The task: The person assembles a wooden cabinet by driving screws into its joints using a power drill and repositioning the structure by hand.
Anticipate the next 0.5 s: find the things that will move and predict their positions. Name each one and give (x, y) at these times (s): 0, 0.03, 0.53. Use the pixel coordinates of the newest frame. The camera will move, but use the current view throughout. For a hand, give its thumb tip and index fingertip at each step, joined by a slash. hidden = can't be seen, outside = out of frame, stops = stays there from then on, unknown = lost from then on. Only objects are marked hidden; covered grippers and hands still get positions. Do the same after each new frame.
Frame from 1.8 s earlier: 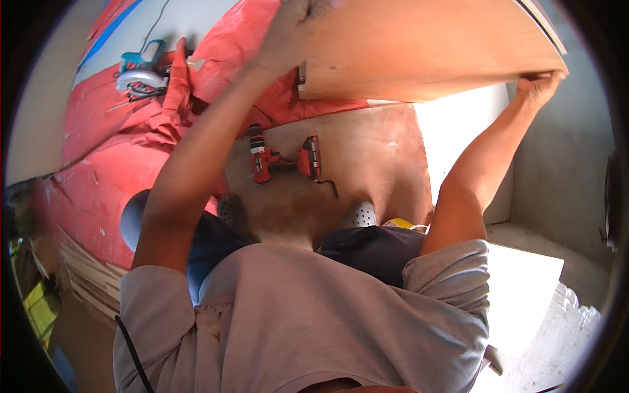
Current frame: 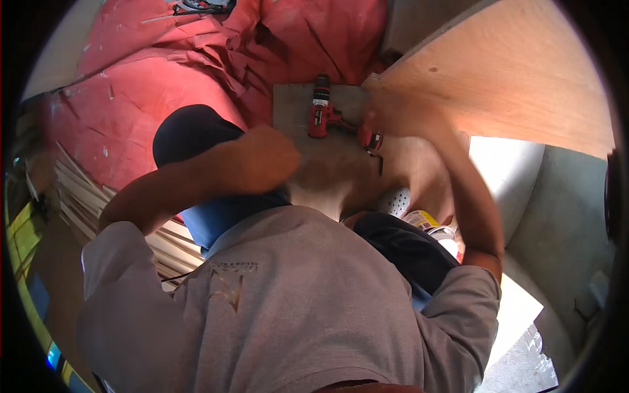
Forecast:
red cordless drill: (339, 118) (339, 118) (349, 130)
left hand: (284, 172)/(278, 167) (289, 181)/(284, 175) (296, 214)/(297, 205)
right hand: (382, 119)/(383, 115) (370, 124)/(373, 121) (342, 139)/(345, 123)

